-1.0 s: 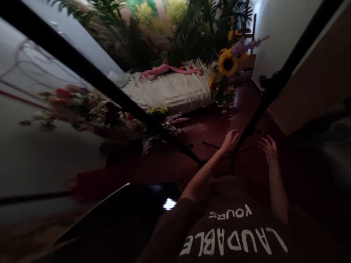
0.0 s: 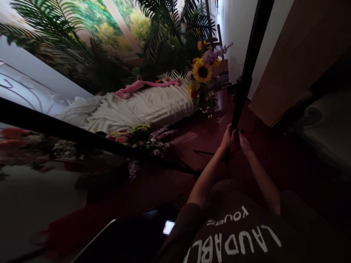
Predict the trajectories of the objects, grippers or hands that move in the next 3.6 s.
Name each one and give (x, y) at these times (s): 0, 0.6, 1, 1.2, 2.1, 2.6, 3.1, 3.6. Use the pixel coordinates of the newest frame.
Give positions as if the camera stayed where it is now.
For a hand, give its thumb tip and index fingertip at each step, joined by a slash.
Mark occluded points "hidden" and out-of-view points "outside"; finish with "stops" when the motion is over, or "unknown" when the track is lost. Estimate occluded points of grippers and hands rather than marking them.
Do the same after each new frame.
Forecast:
right hand: (238, 129)/(233, 134) (244, 127)/(239, 135) (242, 130)/(240, 132) (241, 133)/(240, 129) unknown

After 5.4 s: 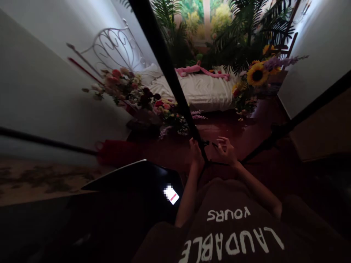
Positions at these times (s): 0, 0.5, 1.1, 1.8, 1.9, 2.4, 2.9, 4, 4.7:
right hand: (219, 144)/(219, 138) (209, 137)/(210, 143) (206, 140)/(205, 143) (191, 140)/(192, 136) (189, 141)/(190, 138) (179, 125)/(187, 130) (174, 110)/(183, 102) (205, 144)/(205, 143) (205, 143)/(207, 141)

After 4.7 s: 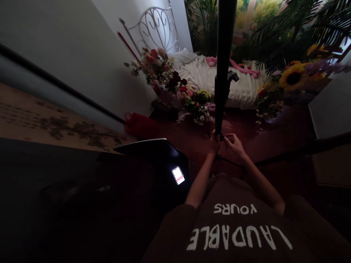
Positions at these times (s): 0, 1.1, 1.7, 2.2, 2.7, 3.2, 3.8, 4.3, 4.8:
black light stand: (310, 148) (310, 148) (310, 148) (346, 136) (345, 136) (344, 137) (344, 136) (346, 135) (350, 136)
left hand: (218, 134)/(217, 130) (218, 135)/(217, 131) (239, 149)/(241, 150) (294, 156)/(294, 149) (299, 156)/(297, 152) (298, 156)/(296, 151) stops
right hand: (225, 138)/(226, 136) (229, 139)/(228, 143) (271, 156)/(269, 154) (298, 170)/(294, 169) (296, 166)/(288, 165) unknown

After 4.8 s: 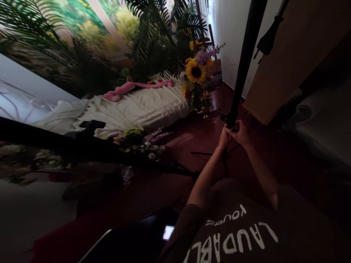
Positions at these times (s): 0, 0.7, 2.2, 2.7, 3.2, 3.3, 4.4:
black light stand: (116, 155) (116, 155) (116, 155) (116, 155) (116, 155) (116, 155) (120, 147)
black light stand: (237, 99) (234, 100) (236, 102) (233, 109) stops
left hand: (232, 129)/(231, 124) (233, 129)/(231, 124) (233, 129)/(231, 125) (224, 141)/(224, 139) (165, 184)/(170, 181) (160, 178)/(163, 173) (164, 167)/(163, 163)
right hand: (228, 129)/(233, 125) (230, 104)/(236, 102) (237, 129)/(237, 129) (240, 130)/(237, 131) (211, 154)/(211, 154) (199, 160)/(199, 160) (178, 160)/(175, 169)

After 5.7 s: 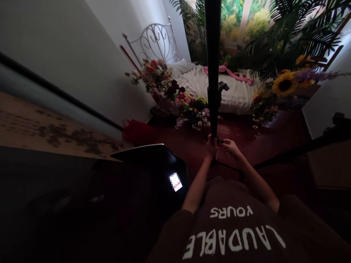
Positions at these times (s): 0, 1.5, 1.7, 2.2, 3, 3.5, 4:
right hand: (221, 143)/(222, 142) (208, 138)/(213, 127) (210, 138)/(212, 130) (222, 139)/(222, 138) (223, 143)/(222, 139) (261, 161)/(262, 159) (292, 169)/(295, 167)

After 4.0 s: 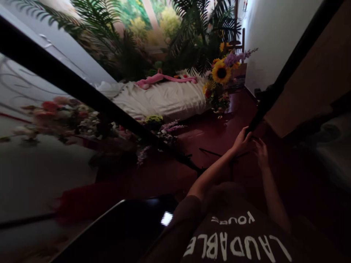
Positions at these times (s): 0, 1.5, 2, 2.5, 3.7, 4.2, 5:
black light stand: hidden (264, 107) (265, 105) (267, 104) (265, 107) (266, 106) (255, 120)
right hand: (257, 144)/(259, 139) (259, 137)/(259, 131) unknown

